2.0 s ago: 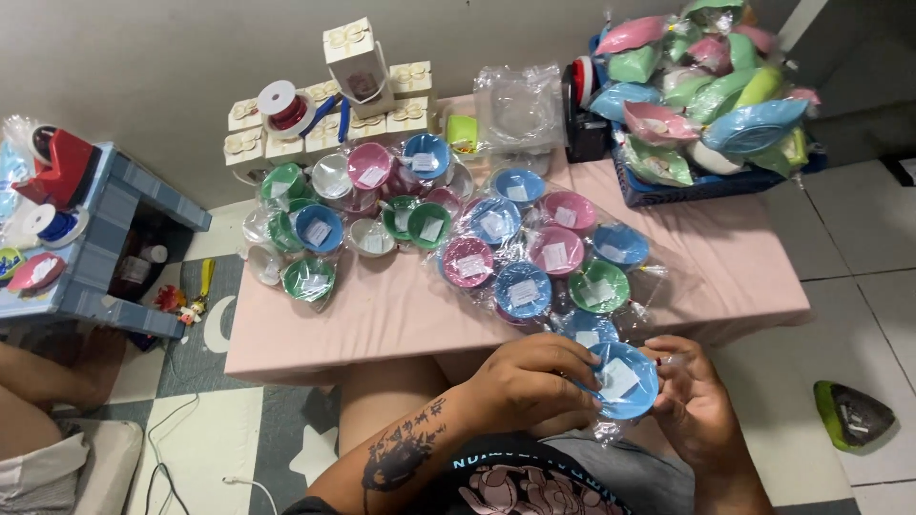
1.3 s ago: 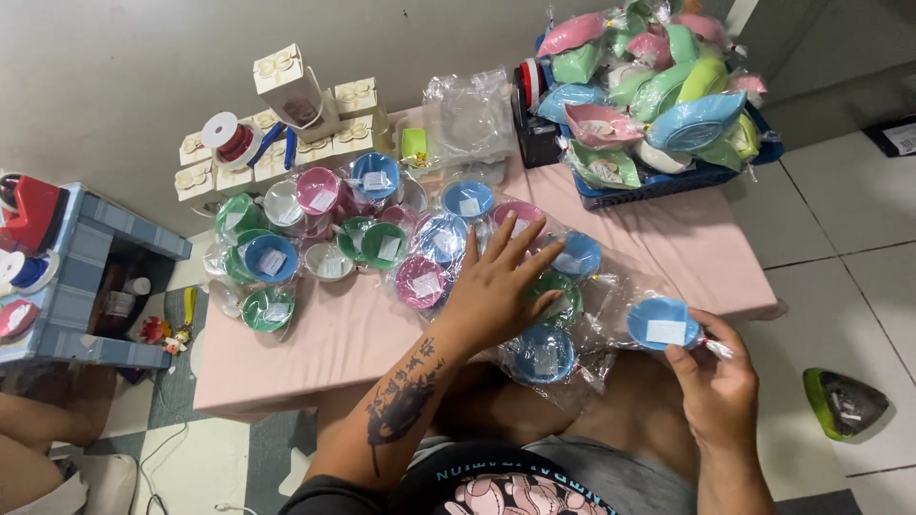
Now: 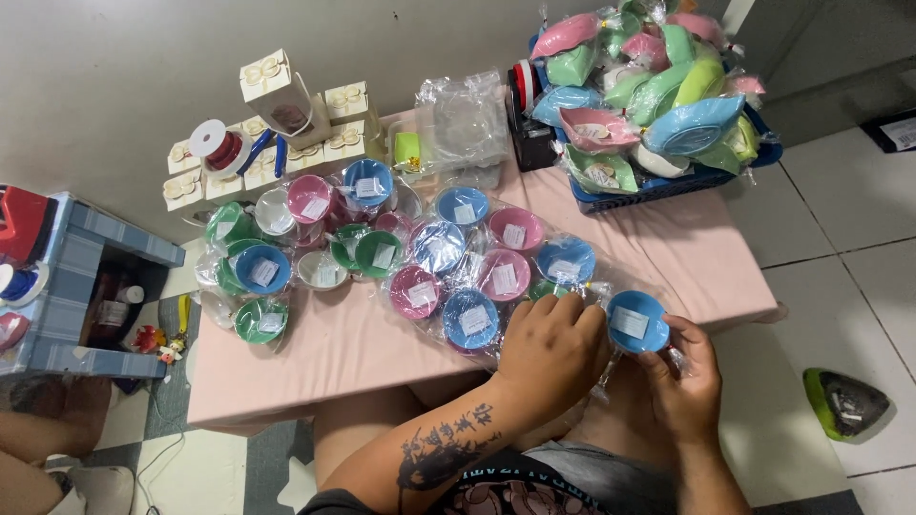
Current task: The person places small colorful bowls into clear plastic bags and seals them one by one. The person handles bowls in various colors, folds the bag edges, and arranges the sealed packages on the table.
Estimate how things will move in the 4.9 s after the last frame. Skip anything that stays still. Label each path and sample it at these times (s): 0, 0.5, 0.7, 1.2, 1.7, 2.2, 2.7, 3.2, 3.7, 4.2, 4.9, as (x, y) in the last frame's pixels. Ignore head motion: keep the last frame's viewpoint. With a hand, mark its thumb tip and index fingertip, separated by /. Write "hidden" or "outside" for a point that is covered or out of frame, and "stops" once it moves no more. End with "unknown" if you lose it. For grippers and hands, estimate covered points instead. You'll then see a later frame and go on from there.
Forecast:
wrapped blue bowl: (637, 322) (644, 352) (654, 353) (611, 327) (573, 295) (563, 286) (559, 290) (560, 289) (555, 286) (552, 280) (554, 267)
large clear bag of bowls: (504, 286) (507, 290) (509, 290) (505, 290) (501, 290) (491, 285) (489, 286) stops
left hand: (600, 326)/(584, 336) (586, 319)/(574, 327) (580, 317)/(568, 323) (594, 321)/(573, 342) (599, 325)/(580, 337) (597, 325)/(584, 322) stops
right hand: (645, 353)/(667, 320) (675, 369)/(660, 320) (686, 370)/(661, 320) (621, 361)/(633, 315) (595, 335)/(604, 316) (600, 314)/(595, 317) (607, 317)/(593, 318) (591, 336)/(593, 343) (591, 315)/(585, 321) (578, 312)/(582, 306) (560, 293)/(572, 281)

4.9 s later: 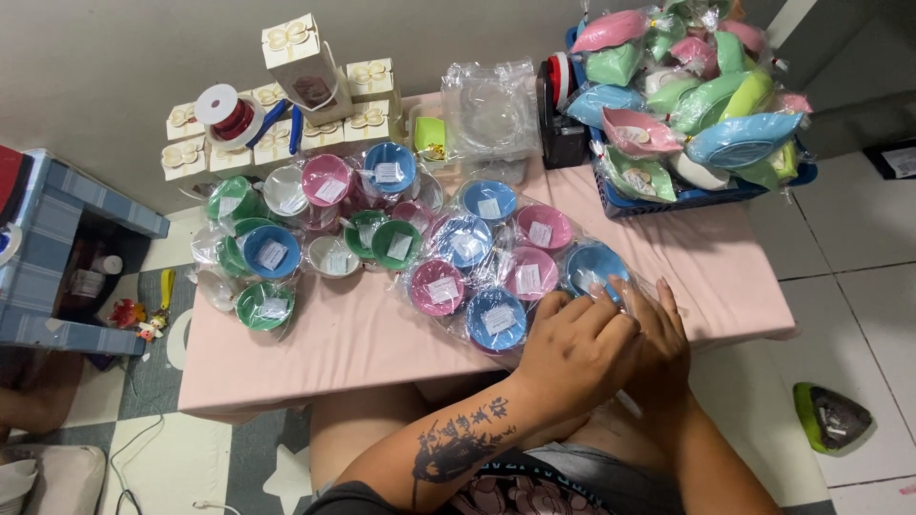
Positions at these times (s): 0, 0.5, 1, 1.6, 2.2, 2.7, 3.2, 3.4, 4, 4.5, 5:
left hand: (638, 333)/(622, 331) (625, 319)/(621, 300) (603, 291)/(604, 242) (601, 287)/(603, 238) (606, 286)/(614, 246) (595, 324)/(595, 261) (560, 393)/(560, 310) (559, 400)/(558, 311) (561, 394)/(561, 308) (563, 401)/(561, 308) (569, 387)/(564, 301)
right hand: (596, 298)/(610, 287) (612, 310)/(616, 284) (653, 306)/(649, 289) (672, 295)/(677, 296) (604, 337)/(611, 324) (627, 331)/(623, 316) (628, 392)/(624, 357) (620, 378)/(618, 360) (589, 370)/(590, 350) (586, 390)/(584, 358) (585, 370)/(590, 345)

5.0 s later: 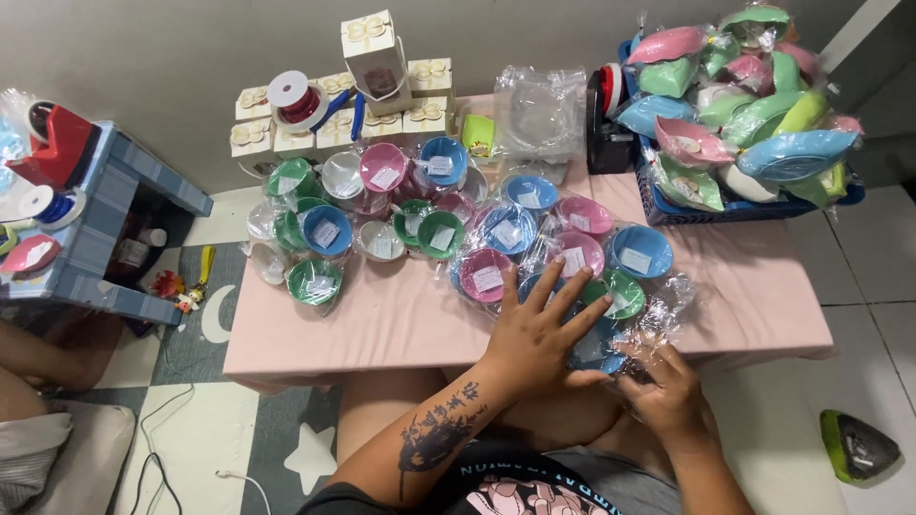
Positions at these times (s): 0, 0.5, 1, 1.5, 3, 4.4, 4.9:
wrapped green bowl: (441, 235) (441, 235) (440, 243) (414, 226) (730, 355) (651, 333) (639, 344)
left hand: (608, 379)/(609, 296) (512, 308)/(514, 281) (438, 258)/(431, 234) (421, 261)/(408, 228) (642, 365)/(640, 380) (667, 372)/(645, 375) (666, 383)/(654, 353)
right hand: (616, 371)/(624, 346) (666, 377)/(682, 337) (695, 375)/(707, 351) (694, 375)/(702, 354) (709, 378)/(770, 355) (659, 370)/(686, 326) (654, 355)/(654, 323)

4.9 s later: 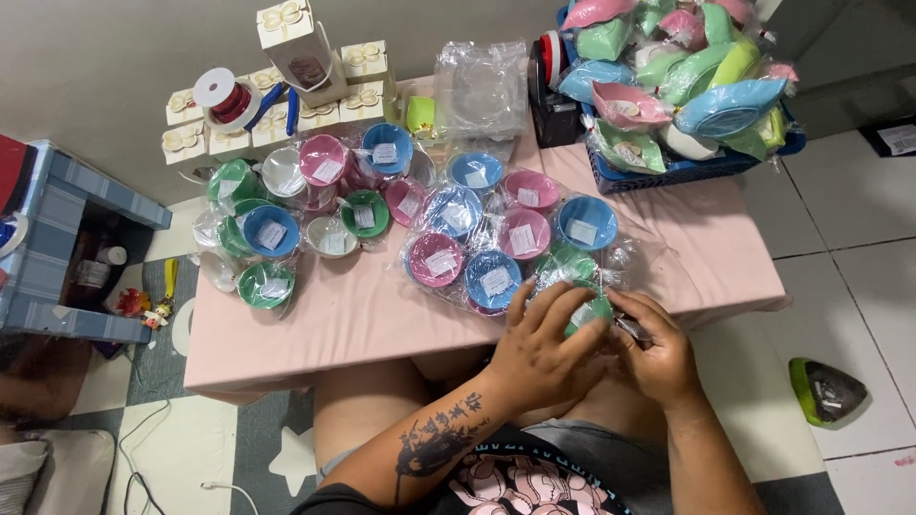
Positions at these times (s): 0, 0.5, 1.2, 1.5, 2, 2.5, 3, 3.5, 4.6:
wrapped green bowl: (585, 315) (570, 323) (559, 322) (565, 318) (555, 322) stops
left hand: (613, 351)/(600, 322) (592, 358)/(583, 274) (554, 368)/(548, 276) (564, 356)/(548, 274) (572, 365)/(564, 282) (567, 365)/(561, 280) (560, 361)/(555, 283) (553, 356)/(543, 292) (564, 356)/(555, 287)
right hand: (608, 323)/(606, 292) (598, 330)/(597, 310) (586, 344)/(585, 329) (595, 339)/(590, 325) (607, 328)/(601, 320) (599, 308)/(594, 306) (591, 321)/(592, 305) (578, 308)/(570, 302) (595, 320)/(591, 311)

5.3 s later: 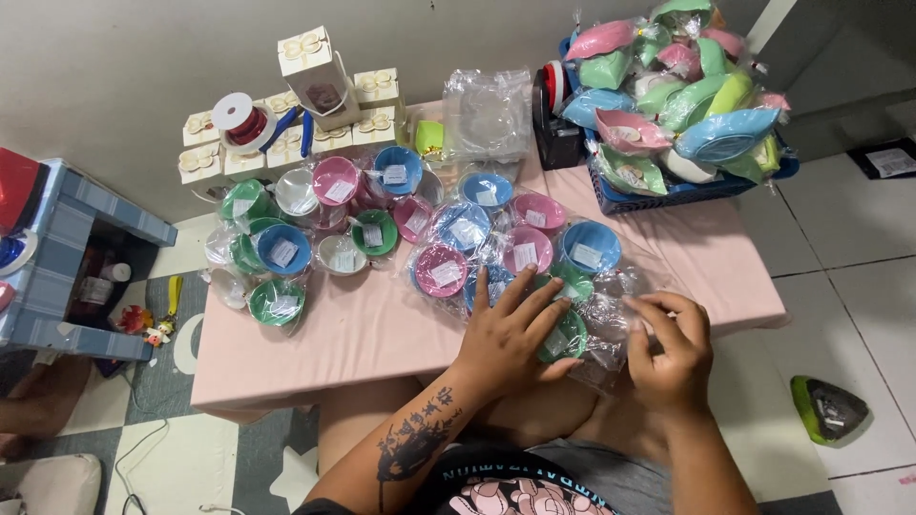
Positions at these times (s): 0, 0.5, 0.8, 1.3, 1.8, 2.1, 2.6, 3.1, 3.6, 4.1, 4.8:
left hand: (581, 362)/(566, 302) (580, 360)/(564, 303) (579, 361)/(564, 304) (578, 359)/(564, 304) (577, 357)/(561, 303) (583, 339)/(570, 291) (580, 301)/(584, 273) (575, 302)/(581, 272) (574, 301)/(581, 272) (574, 303)/(583, 268) (583, 346)/(584, 286)
right hand: (641, 323)/(626, 302) (623, 312)/(611, 293) (607, 335)/(592, 306) (588, 318)/(587, 287) (599, 306)/(600, 289) (586, 298)/(596, 283) (585, 305)/(594, 289) (584, 302)/(593, 287) (585, 304)/(590, 285) (591, 302)/(593, 279) (591, 347)/(587, 323)

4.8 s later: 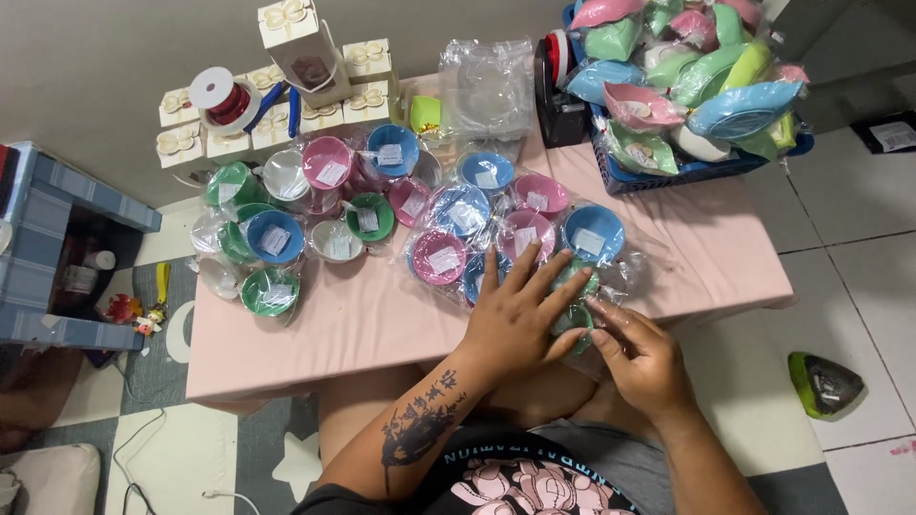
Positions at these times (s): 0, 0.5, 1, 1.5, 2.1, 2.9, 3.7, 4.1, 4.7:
left hand: (589, 333)/(590, 271) (589, 358)/(589, 278) (591, 355)/(590, 276) (591, 339)/(589, 270) (561, 269)/(583, 235) (570, 275)/(589, 236) (571, 274)/(588, 235) (579, 285)/(589, 237) (602, 298)/(587, 229)
right hand: (596, 333)/(592, 308) (631, 316)/(608, 300) (601, 303)/(597, 278) (598, 312)/(596, 286) (586, 301)/(596, 285) (578, 301)/(597, 269) (582, 341)/(593, 331) (587, 335)/(597, 329) (600, 334)/(596, 315)

